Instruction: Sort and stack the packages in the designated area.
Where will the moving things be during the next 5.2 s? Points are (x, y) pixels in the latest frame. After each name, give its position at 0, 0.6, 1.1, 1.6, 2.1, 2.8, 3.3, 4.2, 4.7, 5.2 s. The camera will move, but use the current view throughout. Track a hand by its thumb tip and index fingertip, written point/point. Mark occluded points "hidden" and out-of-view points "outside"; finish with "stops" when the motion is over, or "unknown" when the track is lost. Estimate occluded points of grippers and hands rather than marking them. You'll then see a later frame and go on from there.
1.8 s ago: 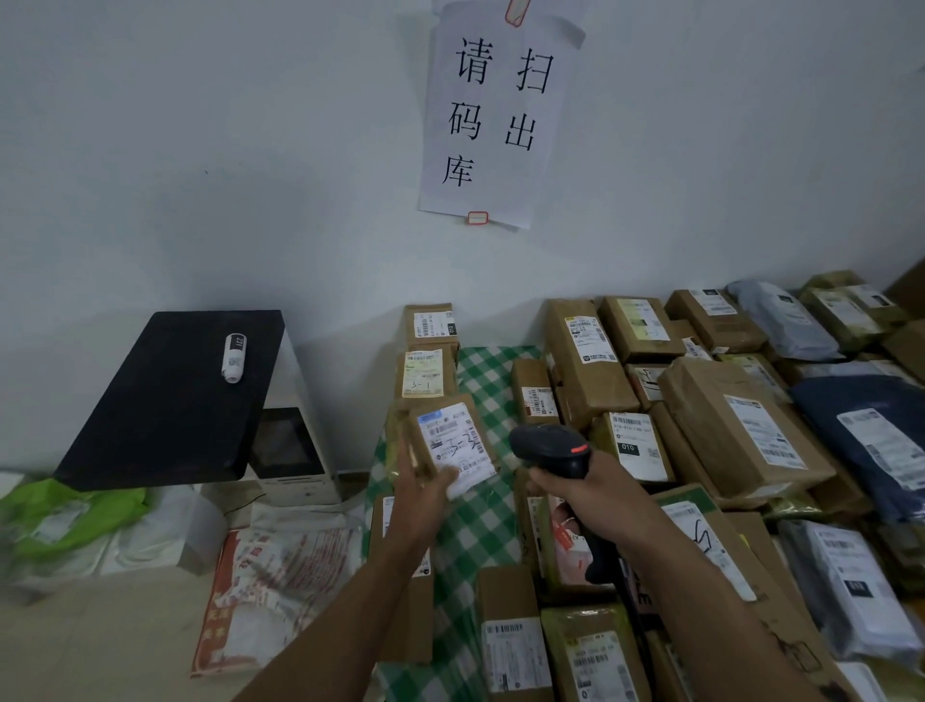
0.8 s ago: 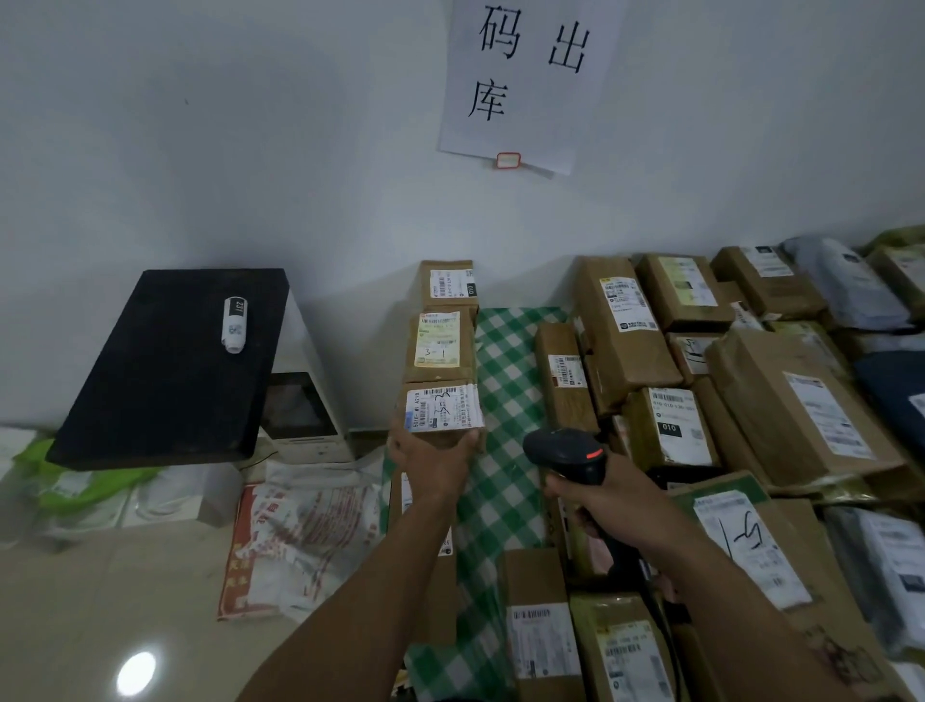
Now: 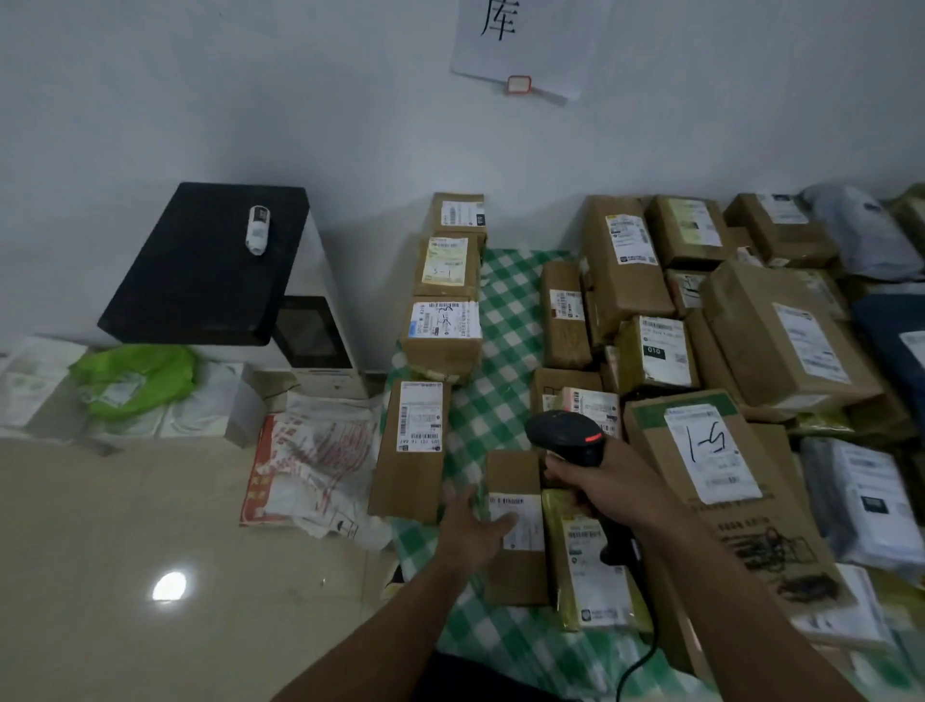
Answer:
black barcode scanner: (572, 446) (584, 493) (592, 442) (554, 421) (542, 424) (532, 423) (529, 427) (686, 449) (676, 435) (632, 410)
oblong plain cardboard box with white label: (516, 525) (498, 513) (504, 434) (460, 396) (444, 397) (399, 432) (419, 437) (415, 430) stops
flat pink parcel with red sticker: (591, 415) (591, 415) (591, 415) (591, 415) (591, 415) (591, 415) (591, 415) (601, 431) (580, 415) (558, 429)
left hand: (515, 520)/(502, 508) (507, 556)/(492, 520) (523, 489)/(466, 437) (484, 439)/(419, 384) (469, 436)/(402, 386) (420, 464)/(372, 429) (412, 459)/(400, 444) (600, 450)/(589, 439) (566, 442)/(562, 420) (561, 473)/(510, 398)
right hand: (548, 458)/(547, 443) (556, 501)/(561, 466) (558, 454)/(559, 420) (523, 433)/(521, 418) (510, 439)/(507, 423) (505, 438)/(500, 405) (502, 434)/(503, 415) (656, 454)/(651, 456) (644, 433)/(645, 431) (596, 414)/(596, 393)

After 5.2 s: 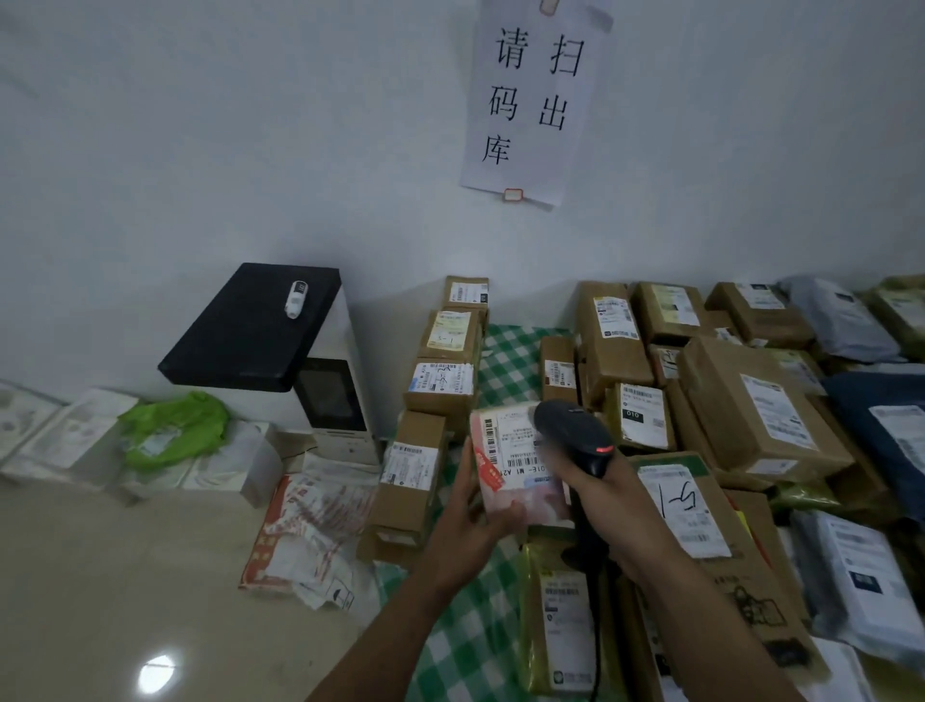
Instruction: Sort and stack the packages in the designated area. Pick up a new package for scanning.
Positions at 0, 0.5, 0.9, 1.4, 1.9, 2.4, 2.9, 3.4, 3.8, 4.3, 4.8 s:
black barcode scanner: (578, 446) (533, 434) (526, 434) (522, 463) (440, 548) (457, 554) (596, 566) (611, 573) (563, 529) (549, 459) (557, 453)
flat pink parcel with red sticker: (516, 462) (446, 400) (440, 402) (432, 465) (362, 699) (366, 653) (400, 623) stops
flat yellow-taped parcel: (567, 620) (567, 620) (567, 620) (567, 620) (567, 620) (567, 620) (567, 620) (543, 602) (498, 528) (493, 425) (493, 411)
left hand: (522, 506)/(482, 438) (468, 427)/(412, 378) (462, 430)/(416, 382) (455, 487)/(417, 433) (388, 700)/(367, 643) (388, 625)/(386, 600) (549, 623)/(514, 593) (530, 631)/(520, 628) (491, 564)/(458, 531) (499, 468)/(466, 427) (501, 451)/(478, 414)
right hand: (546, 447)/(549, 431) (508, 442)/(508, 421) (500, 445)/(499, 419) (496, 473)/(496, 451) (415, 568)/(418, 549) (431, 566)/(435, 544) (564, 573)/(571, 551) (583, 583)/(585, 576) (529, 532)/(551, 498) (521, 470)/(529, 440) (530, 464)/(532, 454)

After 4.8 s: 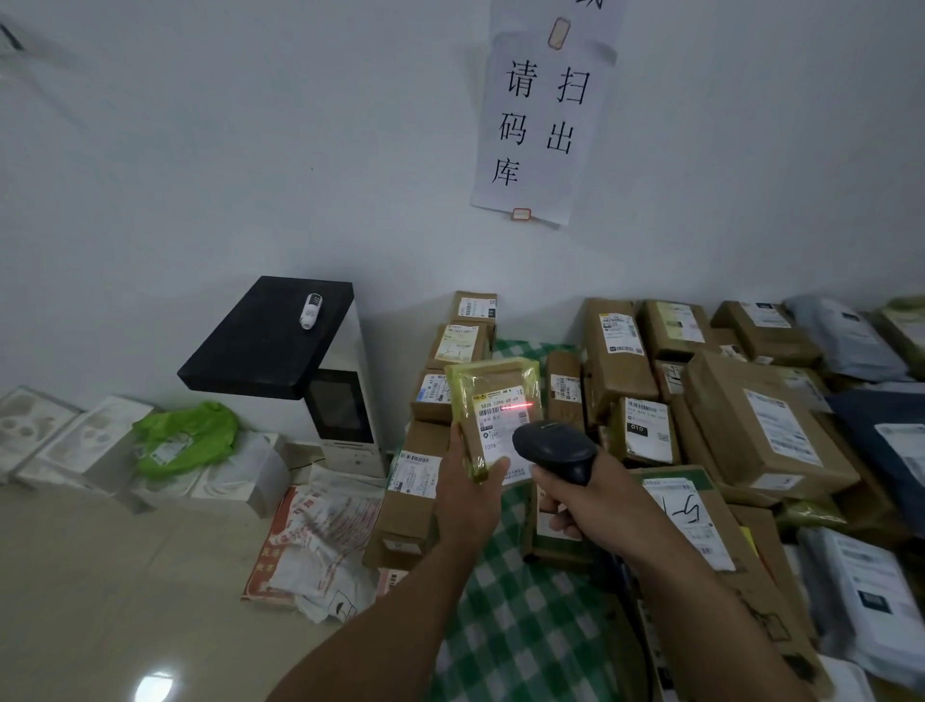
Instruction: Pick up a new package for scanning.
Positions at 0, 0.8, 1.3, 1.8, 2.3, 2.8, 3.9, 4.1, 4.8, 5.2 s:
black barcode scanner: (559, 459) (569, 514) (539, 592) (516, 601) (599, 547) (631, 516) (581, 450) (589, 453) (599, 452) (598, 459)
flat yellow-taped parcel: (499, 420) (513, 538) (501, 630) (482, 639) (486, 622) stops
small printed cardboard box with green edge: (556, 525) (556, 525) (556, 525) (556, 525) (560, 491) (563, 472) (531, 414) (530, 421) (528, 443) (509, 486)
left hand: (506, 459)/(484, 422) (513, 573)/(488, 521) (501, 652)/(470, 627) (482, 660)/(448, 575) (550, 543)/(546, 522) (558, 523)/(544, 490) (515, 476)/(492, 407) (514, 485)/(493, 411) (511, 496)/(500, 429) (492, 516)/(496, 484)
right hand: (533, 469)/(535, 460) (540, 525)/(548, 495) (508, 603)/(512, 582) (492, 612)/(495, 607) (572, 552)/(583, 532) (604, 520)/(612, 511) (556, 456)/(557, 444) (561, 459)/(564, 442) (573, 458)/(571, 459) (574, 465)/(574, 457)

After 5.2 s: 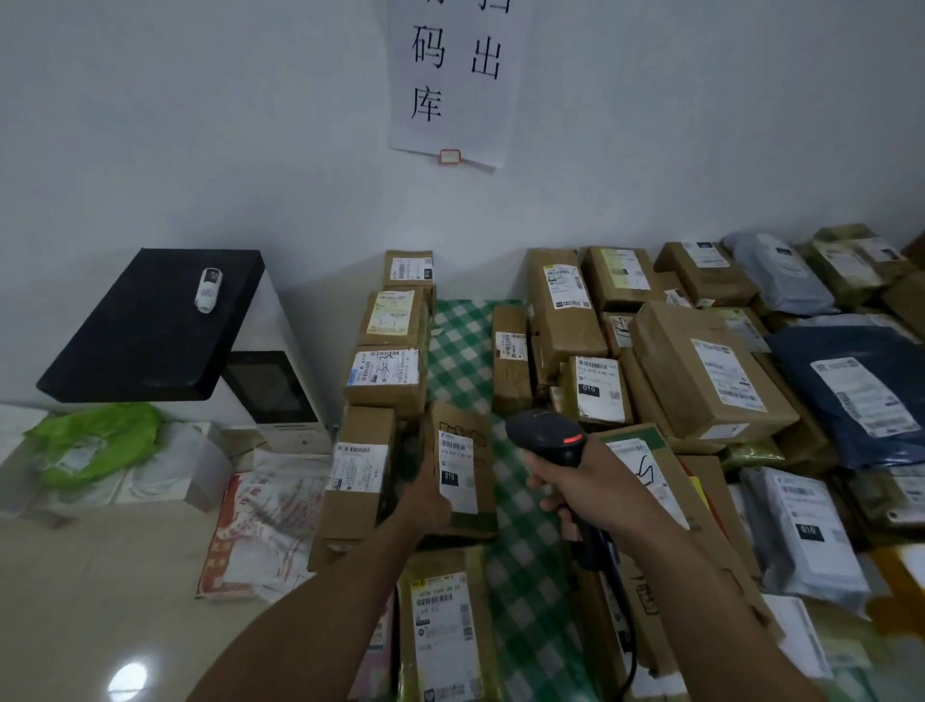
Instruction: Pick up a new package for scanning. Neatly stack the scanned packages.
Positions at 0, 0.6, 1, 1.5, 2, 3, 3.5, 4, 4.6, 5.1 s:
black barcode scanner: (551, 443) (550, 441) (561, 406) (574, 375) (580, 365) (557, 376) (532, 392) (537, 423) (532, 372) (529, 355)
small printed cardboard box with green edge: (460, 469) (459, 481) (458, 491) stops
long narrow taped cardboard box: (510, 356) (510, 356) (510, 356) (512, 349) (510, 325) (478, 331) (456, 346) (446, 405) (465, 377) (467, 345)
left hand: (444, 500)/(447, 464) (460, 501)/(451, 448) (494, 430)/(497, 430) (519, 367)/(514, 365) (500, 373)/(502, 352) (450, 351)/(456, 308) (428, 354)/(440, 322) (435, 415)/(426, 393) (463, 380)/(455, 370) (469, 365)/(454, 341)
right hand: (525, 452)/(525, 442) (524, 445)/(524, 433) (539, 411)/(538, 404) (551, 375)/(552, 373) (556, 367)/(557, 364) (524, 391)/(532, 354) (501, 407)/(507, 378) (509, 435)/(509, 414) (509, 378)/(509, 378) (510, 359)/(511, 358)

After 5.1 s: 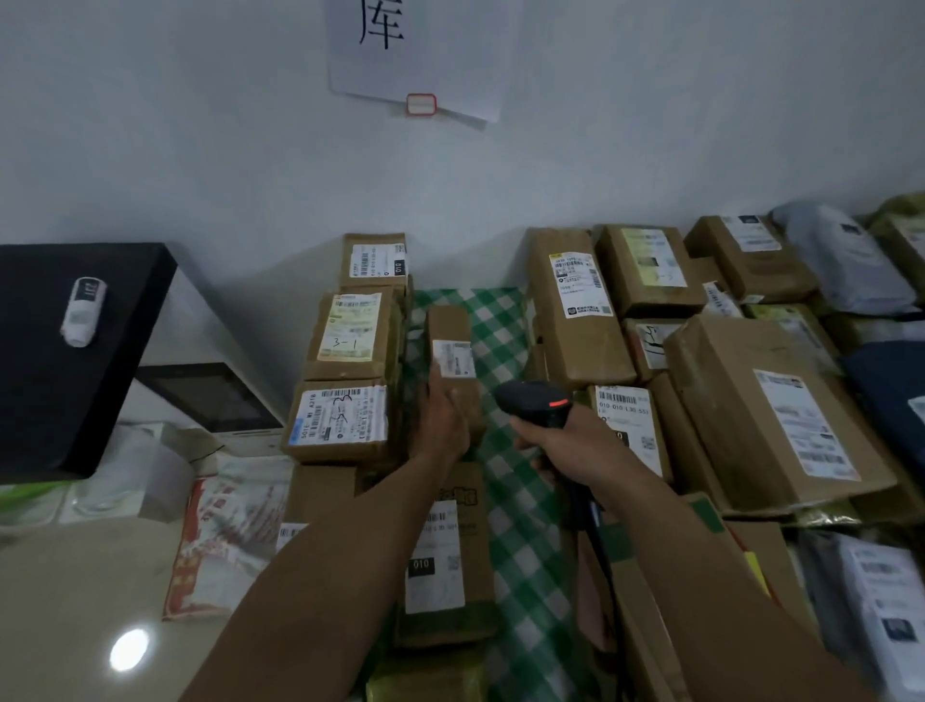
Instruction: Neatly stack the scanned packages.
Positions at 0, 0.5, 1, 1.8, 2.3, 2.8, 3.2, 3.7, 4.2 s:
black barcode scanner: (539, 410) (549, 401) (616, 449) outside outside outside outside outside (636, 690)
long narrow taped cardboard box: (452, 369) (437, 372) (438, 398) stops
large flat cardboard box marked 5-1: hidden hidden hidden outside outside (540, 688) (479, 647) (466, 673) (434, 687)
left hand: (456, 394)/(436, 361) (466, 425)/(457, 392) (533, 473)/(525, 464) (631, 682)/(598, 600) outside/(545, 580) (487, 578)/(389, 469) (450, 553)/(347, 458) (437, 555)/(343, 465) (407, 571)/(346, 481)
right hand: (513, 415)/(515, 413) (523, 405)/(526, 397) (577, 454)/(573, 445) outside/(820, 680) outside/(747, 650) outside/(645, 675) outside outside/(575, 686) outside/(581, 663)

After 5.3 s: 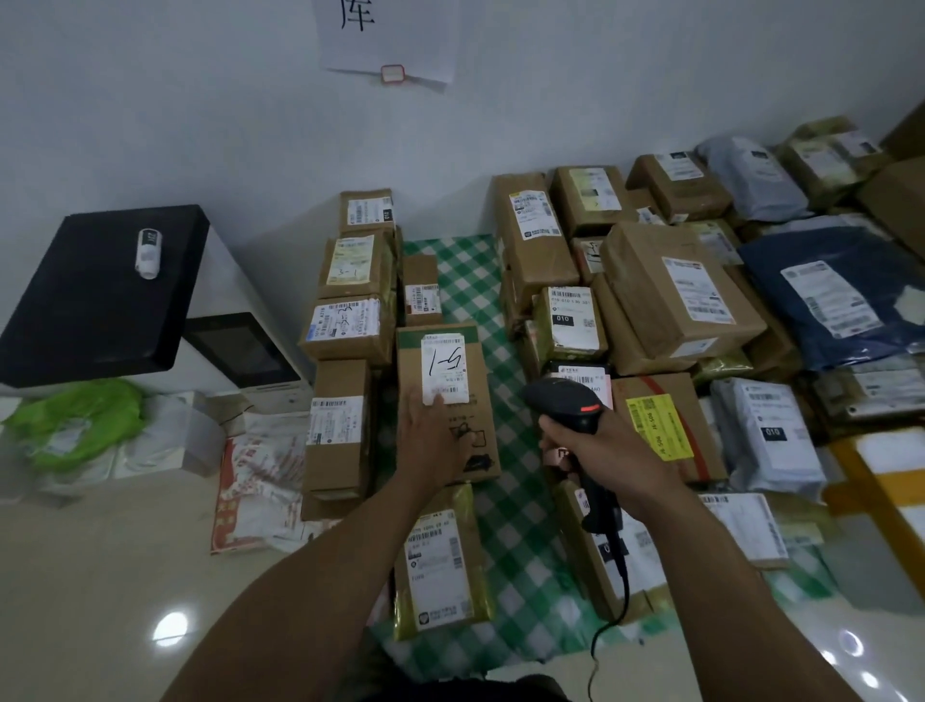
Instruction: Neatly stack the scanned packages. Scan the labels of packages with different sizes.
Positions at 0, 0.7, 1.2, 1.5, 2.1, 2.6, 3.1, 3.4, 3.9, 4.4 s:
black barcode scanner: (568, 411) (684, 526) (677, 511) (620, 506) (559, 496) (545, 498) (462, 524) (458, 534) (570, 504) (674, 434)
taped cardboard box with 010 label: (613, 547) (624, 552) (620, 550) (530, 519) (475, 450) (460, 464) (353, 591) (347, 582) (348, 567) (348, 567)
pink box with bold lettering: (581, 388) (581, 388) (581, 388) (581, 388) (581, 388) (581, 388) (581, 388) (581, 388) (581, 388) (580, 417)
left hand: (470, 434)/(438, 393) (618, 567)/(587, 512) (613, 593)/(568, 508) (539, 557)/(470, 500) (479, 501)/(420, 438) (466, 512)/(404, 451) (320, 616)/(309, 578) (321, 607)/(326, 576) (473, 523)/(472, 497) (588, 448)/(547, 409)
right hand: (542, 418)/(542, 414) (650, 528)/(653, 522) (650, 525)/(651, 527) (594, 524)/(591, 509) (533, 516)/(523, 477) (518, 521)/(510, 488) (433, 551)/(433, 523) (430, 557)/(433, 534) (539, 515)/(544, 496) (644, 444)/(642, 445)

